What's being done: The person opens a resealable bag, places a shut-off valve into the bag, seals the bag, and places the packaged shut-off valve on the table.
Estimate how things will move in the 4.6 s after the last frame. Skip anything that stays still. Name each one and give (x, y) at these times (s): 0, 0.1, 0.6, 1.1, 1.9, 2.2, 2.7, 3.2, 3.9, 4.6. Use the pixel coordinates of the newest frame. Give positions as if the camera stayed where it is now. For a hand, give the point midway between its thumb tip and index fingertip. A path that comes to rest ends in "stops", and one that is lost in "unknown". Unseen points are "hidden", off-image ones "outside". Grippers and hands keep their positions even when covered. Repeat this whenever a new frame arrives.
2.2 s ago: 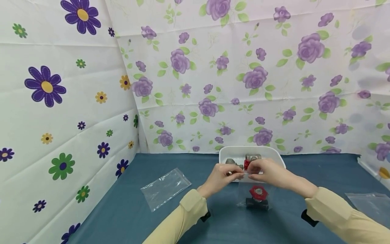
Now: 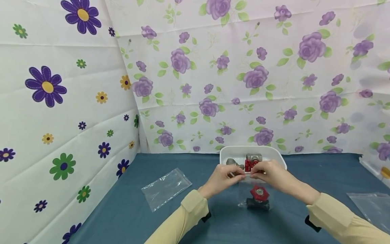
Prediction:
right hand: (247, 176) (247, 176) (250, 175) (250, 175) (255, 175) (254, 175) (256, 173) (259, 175) (262, 173) (265, 173)

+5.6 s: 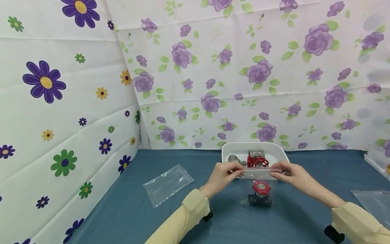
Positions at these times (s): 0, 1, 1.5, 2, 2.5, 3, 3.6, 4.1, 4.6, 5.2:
clear resealable bag containing a black valve with red handwheel: (258, 188) (258, 188) (258, 188) (268, 187) (279, 186) (288, 189) (299, 193) (302, 194) (306, 195) (311, 197)
empty clear resealable bag: (168, 185) (168, 185) (168, 185) (168, 185) (168, 185) (168, 185) (170, 186) (172, 185) (176, 189) (178, 188)
left hand: (241, 171) (240, 170) (240, 171) (225, 166) (198, 167) (183, 168) (177, 171) (177, 169) (178, 169) (180, 167)
right hand: (265, 170) (262, 174) (263, 174) (270, 168) (281, 166) (288, 166) (296, 175) (298, 174) (301, 175) (306, 179)

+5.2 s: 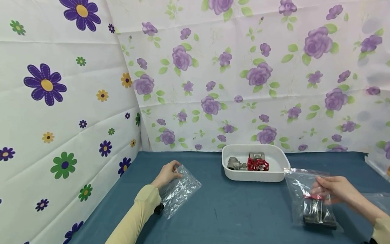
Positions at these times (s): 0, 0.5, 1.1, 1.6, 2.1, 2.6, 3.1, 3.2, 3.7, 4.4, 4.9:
clear resealable bag containing a black valve with red handwheel: (312, 200) (315, 202) (315, 204) (313, 205) stops
empty clear resealable bag: (179, 190) (180, 189) (185, 187) (191, 181) (196, 179) (201, 178) (208, 179) (209, 179) (216, 181) (228, 184) (235, 185)
left hand: (180, 169) (181, 166) (188, 162) (193, 157) (196, 155) (201, 154) (208, 153) (209, 153) (216, 154) (227, 156) (233, 157)

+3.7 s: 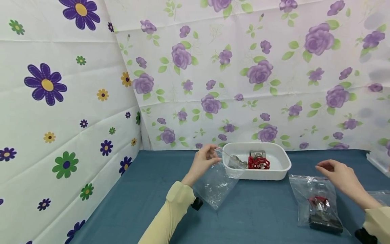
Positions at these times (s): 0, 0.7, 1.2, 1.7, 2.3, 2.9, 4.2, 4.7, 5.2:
empty clear resealable bag: (218, 179) (230, 181) (236, 182) (241, 182) (246, 182) (248, 183) (252, 182) (255, 181) (260, 178)
left hand: (217, 152) (228, 154) (234, 155) (238, 156) (244, 157) (247, 158) (253, 160) (254, 163) (259, 174)
right hand: (309, 165) (294, 161) (280, 157) (269, 156) (263, 159) (261, 164) (260, 161) (259, 161) (261, 158)

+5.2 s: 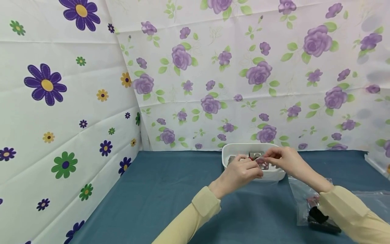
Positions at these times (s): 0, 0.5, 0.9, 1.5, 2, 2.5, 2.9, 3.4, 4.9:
left hand: (258, 174) (264, 184) (267, 187) (262, 176) (250, 170) (254, 175) (247, 173) stops
right hand: (260, 158) (260, 157) (260, 156) (262, 158) (262, 159) (255, 161) (255, 157) (263, 151) (254, 163)

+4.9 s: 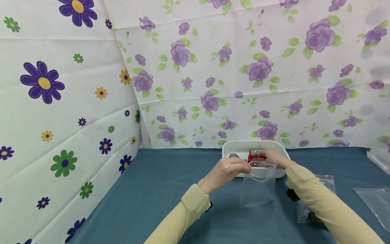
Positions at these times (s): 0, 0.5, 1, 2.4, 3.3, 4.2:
silver shut-off valve with red handwheel: (258, 157) (258, 157) (258, 158) (272, 147) (268, 136) (267, 151)

